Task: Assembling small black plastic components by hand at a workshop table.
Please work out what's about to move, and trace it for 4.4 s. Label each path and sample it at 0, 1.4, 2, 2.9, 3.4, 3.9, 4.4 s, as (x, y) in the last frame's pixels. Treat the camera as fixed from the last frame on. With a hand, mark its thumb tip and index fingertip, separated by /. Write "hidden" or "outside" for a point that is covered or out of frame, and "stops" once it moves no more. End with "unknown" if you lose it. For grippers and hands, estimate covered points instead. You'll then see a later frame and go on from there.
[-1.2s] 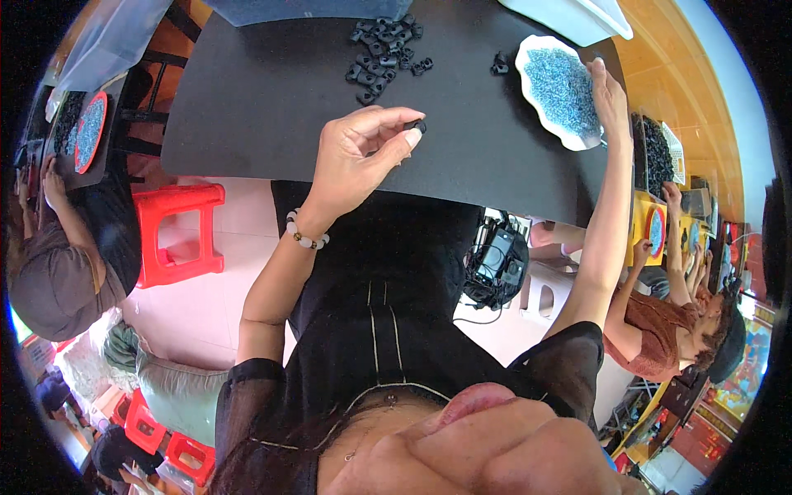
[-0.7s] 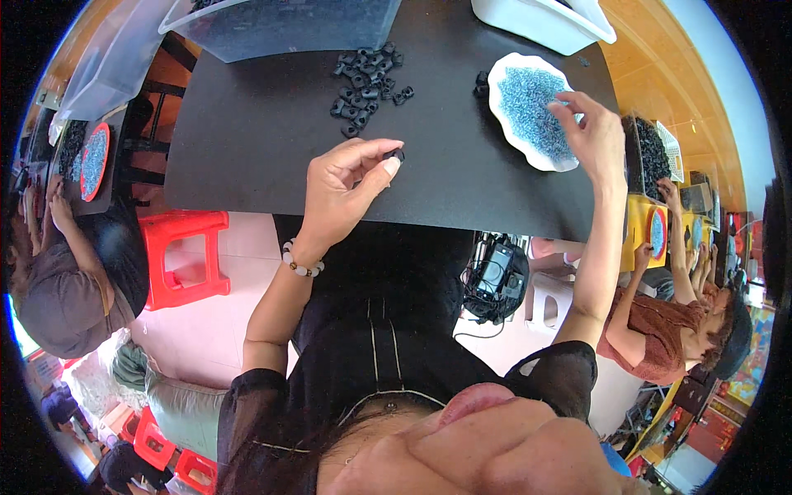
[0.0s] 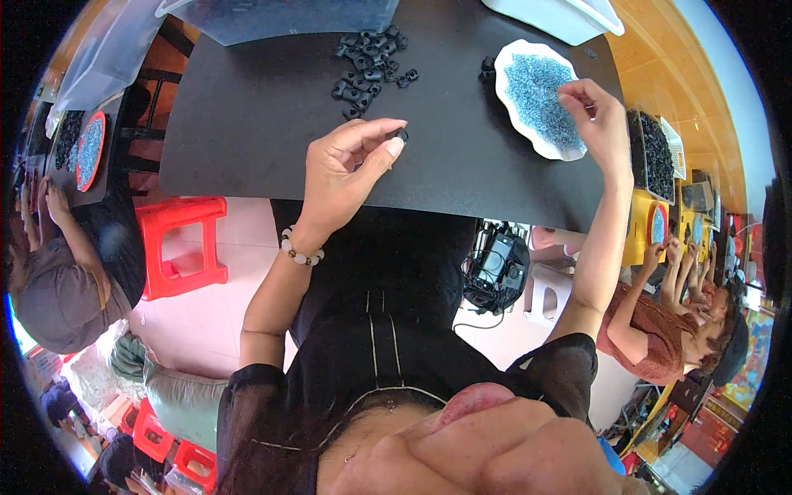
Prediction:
black plastic ring clip: (398, 135) (415, 164) (409, 165) (391, 144) (407, 158) (414, 168) (413, 170)
small black plastic plug: hidden hidden hidden (418, 82) (434, 161) (427, 168) (424, 166)
left hand: (395, 145)/(401, 126) (409, 170)/(419, 152) (404, 171)/(417, 155) (386, 154)/(398, 132) (402, 167)/(411, 144) (408, 171)/(419, 155) (385, 173)/(414, 156)
right hand: (565, 99)/(563, 92) (434, 171)/(434, 159) (415, 170)/(419, 142) (428, 81)/(428, 71) (437, 163)/(439, 148) (430, 171)/(436, 165) (424, 168)/(435, 171)

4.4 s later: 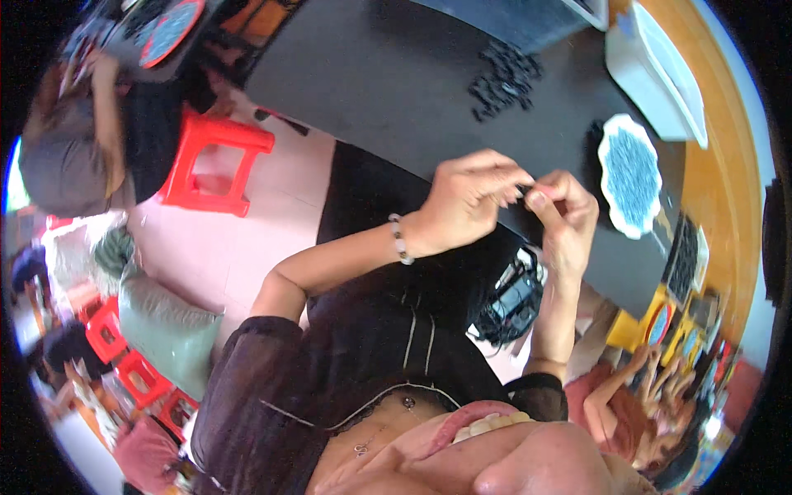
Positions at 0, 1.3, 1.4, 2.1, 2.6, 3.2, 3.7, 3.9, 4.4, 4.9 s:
black plastic ring clip: (521, 191) (529, 189) (528, 190) (524, 195) (534, 192) (538, 212) (662, 121) (690, 97) hidden hidden
small black plastic plug: (528, 191) (540, 193) (539, 193) (530, 196) (544, 194) hidden hidden hidden hidden hidden
small black plastic plug: hidden hidden hidden hidden hidden hidden hidden hidden (595, 133) (569, 123)
left hand: (494, 181)/(529, 179) (523, 192)/(535, 176) (524, 192)/(535, 177) (509, 187)/(529, 183) (522, 191)/(539, 181) (525, 218)/(545, 201) (529, 186)/(547, 172) (505, 167)/(532, 156) (500, 176)/(525, 168) (514, 170)/(528, 159)
right hand: (528, 193)/(536, 199) (548, 195)/(548, 191) (546, 195)/(546, 191) (527, 193)/(531, 199) (561, 204)/(545, 175) (557, 210)/(520, 191) (558, 181)/(539, 173) (696, 100)/(686, 91) (603, 141)/(604, 123) (576, 135)/(572, 120)

